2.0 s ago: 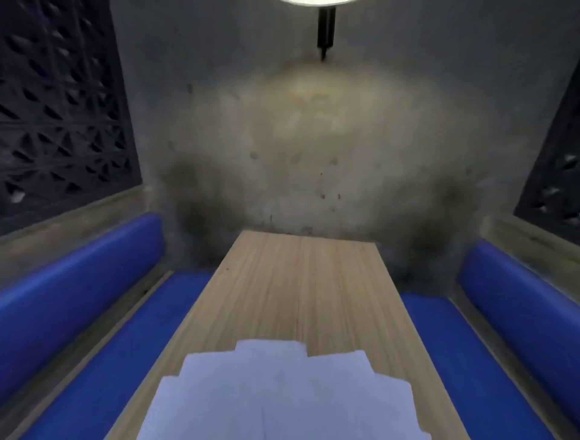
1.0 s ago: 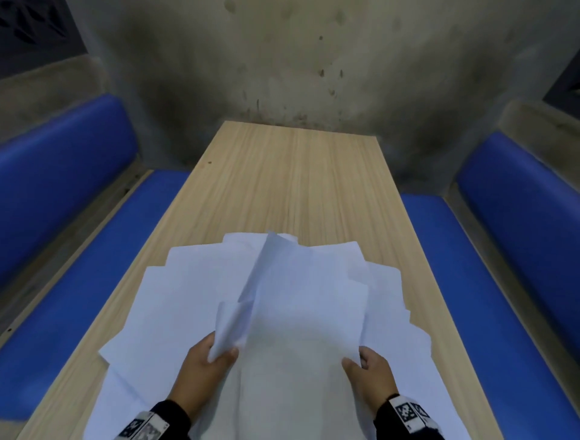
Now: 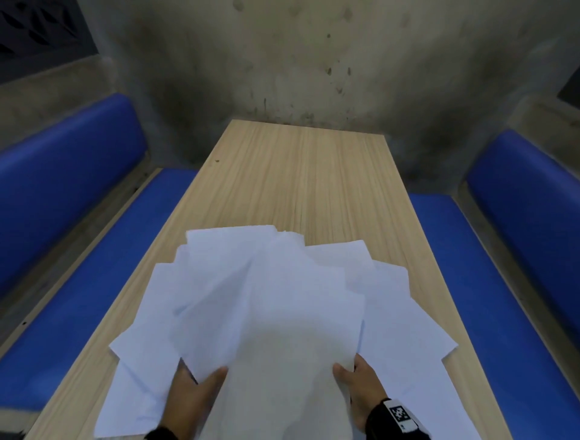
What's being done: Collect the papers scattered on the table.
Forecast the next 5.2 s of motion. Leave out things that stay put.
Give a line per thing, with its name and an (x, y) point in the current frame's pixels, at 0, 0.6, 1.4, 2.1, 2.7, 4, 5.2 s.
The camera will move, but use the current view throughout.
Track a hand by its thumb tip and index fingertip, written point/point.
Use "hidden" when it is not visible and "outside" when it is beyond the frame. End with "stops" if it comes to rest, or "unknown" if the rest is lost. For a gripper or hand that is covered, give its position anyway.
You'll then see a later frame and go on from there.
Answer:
white paper sheets: (281, 334) (280, 326) (286, 339) (294, 331) (290, 339) (284, 346) (277, 338)
left hand: (227, 364)/(208, 339) (164, 326)/(166, 318) (216, 364)/(213, 358) (229, 363)/(209, 337) (266, 364)/(260, 339) (209, 362)/(202, 359) (208, 362)/(201, 356)
right hand: (334, 370)/(329, 359) (342, 372)/(344, 356) (348, 363)/(337, 350) (341, 363)/(337, 349) (323, 360)/(329, 337) (431, 357)/(435, 354) (381, 336)/(389, 328)

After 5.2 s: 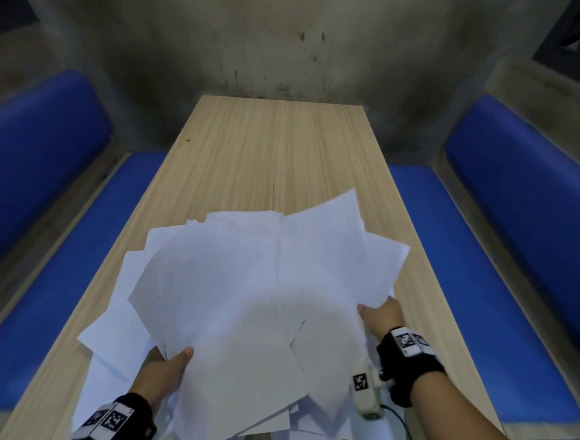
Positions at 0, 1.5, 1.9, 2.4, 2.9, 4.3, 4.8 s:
white paper sheets: (258, 318) (266, 317) (270, 316) (282, 314) (286, 315) (278, 307) (321, 302)
left hand: (188, 347)/(181, 342) (152, 348)/(94, 327) (150, 322)/(144, 299) (192, 313)/(185, 314) (212, 320)/(212, 312) (243, 324)/(241, 303) (189, 327)/(139, 304)
right hand: (362, 307)/(369, 299) (346, 335)/(361, 335) (355, 341)/(366, 338) (354, 336)/(372, 341) (350, 336)/(365, 339) unknown

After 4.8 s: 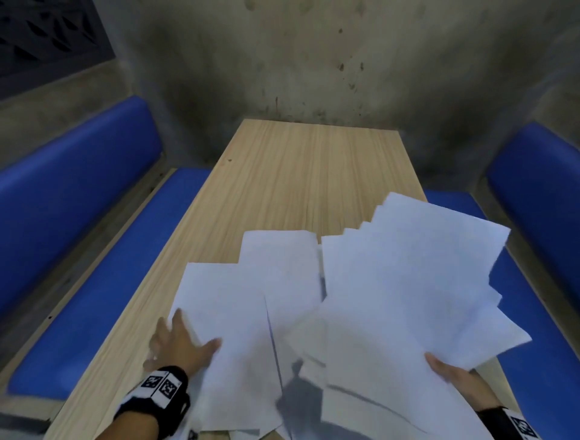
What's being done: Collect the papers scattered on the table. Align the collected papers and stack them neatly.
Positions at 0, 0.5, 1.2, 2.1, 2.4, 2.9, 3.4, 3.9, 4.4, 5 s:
white paper sheets: (353, 327) (328, 322) (360, 333) (318, 325) (284, 290) (312, 324) (289, 317) (315, 320) (319, 279) (314, 256)
left hand: (224, 338)/(181, 310) (175, 321)/(173, 309) (273, 352)/(249, 335) (213, 331)/(212, 317) (149, 281)/(145, 274) (256, 336)/(253, 312) (248, 333)/(246, 310) (285, 331)/(275, 309) (284, 292)/(282, 280) (288, 307)/(274, 284)
right hand: (430, 351)/(425, 335) (417, 356)/(422, 350) (418, 362)/(412, 354) (404, 362)/(411, 359) (411, 357)/(415, 351) (367, 345)/(365, 324) (368, 336)/(366, 342) (357, 309)/(369, 302) (367, 305)/(365, 286) (359, 302)/(367, 281)

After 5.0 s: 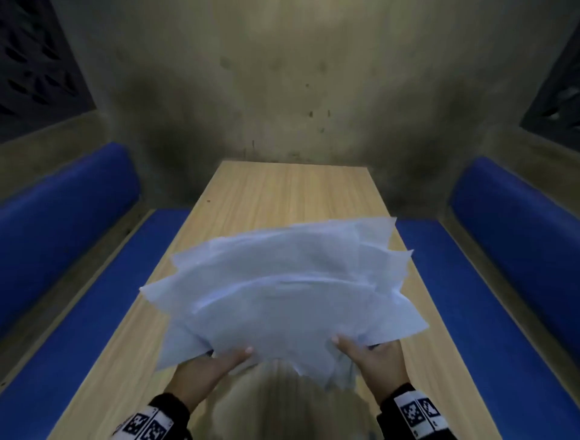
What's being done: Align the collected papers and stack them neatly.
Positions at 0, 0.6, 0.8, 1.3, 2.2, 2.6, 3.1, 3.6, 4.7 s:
white paper sheets: (288, 299) (293, 296) (289, 303) (302, 318) (292, 275) (284, 328) (282, 329) (284, 333) (289, 334)
left hand: (262, 355)/(249, 331) (266, 313)/(256, 286) (263, 302)/(222, 257) (292, 283)/(311, 252) (213, 310)/(209, 319) (223, 335)/(190, 300) (218, 321)/(215, 297) (226, 325)/(224, 294) (262, 312)/(268, 314)
right hand: (335, 343)/(341, 320) (322, 328)/(335, 299) (327, 326)/(337, 302) (328, 333)/(334, 310) (369, 301)/(371, 286) (352, 333)/(380, 294) (351, 315)/(349, 300) (353, 326)/(362, 331) (375, 302)/(382, 299)

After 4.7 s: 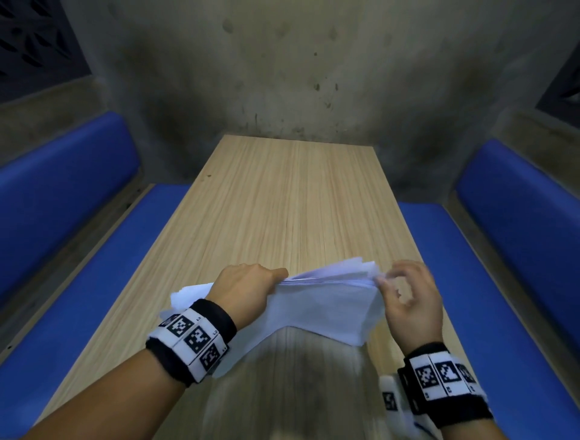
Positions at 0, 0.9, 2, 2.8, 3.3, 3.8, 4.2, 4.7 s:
white paper sheets: (290, 307) (293, 274) (296, 303) (295, 290) (292, 290) (290, 293) (298, 286) (295, 289)
left hand: (263, 284)/(269, 287) (257, 289)/(244, 265) (248, 264)/(245, 243) (261, 290)/(260, 264) (242, 268)/(221, 237) (237, 251)/(242, 221) (239, 279)/(244, 269) (243, 301)/(237, 275)
right hand: (378, 278)/(385, 276) (342, 294)/(353, 265) (368, 269)/(367, 237) (351, 288)/(345, 265) (347, 286)/(362, 255) (358, 265)/(353, 233) (357, 282)/(348, 267) (343, 302)/(346, 277)

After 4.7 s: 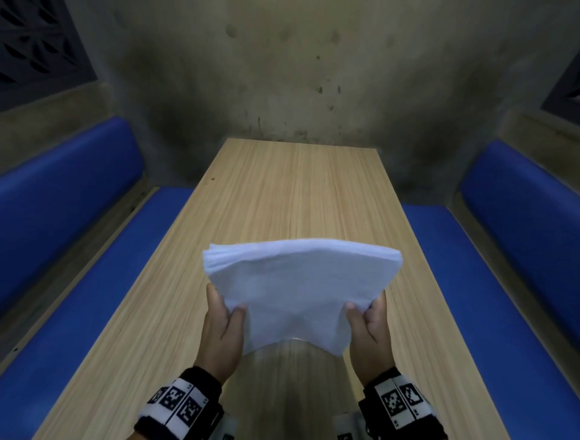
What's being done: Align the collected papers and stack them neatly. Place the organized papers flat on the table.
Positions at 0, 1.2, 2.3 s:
white paper sheets: (299, 292) (297, 303) (295, 332)
left hand: (246, 304)/(240, 279) (243, 305)/(244, 289) (255, 318)/(254, 311)
right hand: (347, 305)/(350, 280) (344, 313)/(343, 285) (335, 331)/(334, 327)

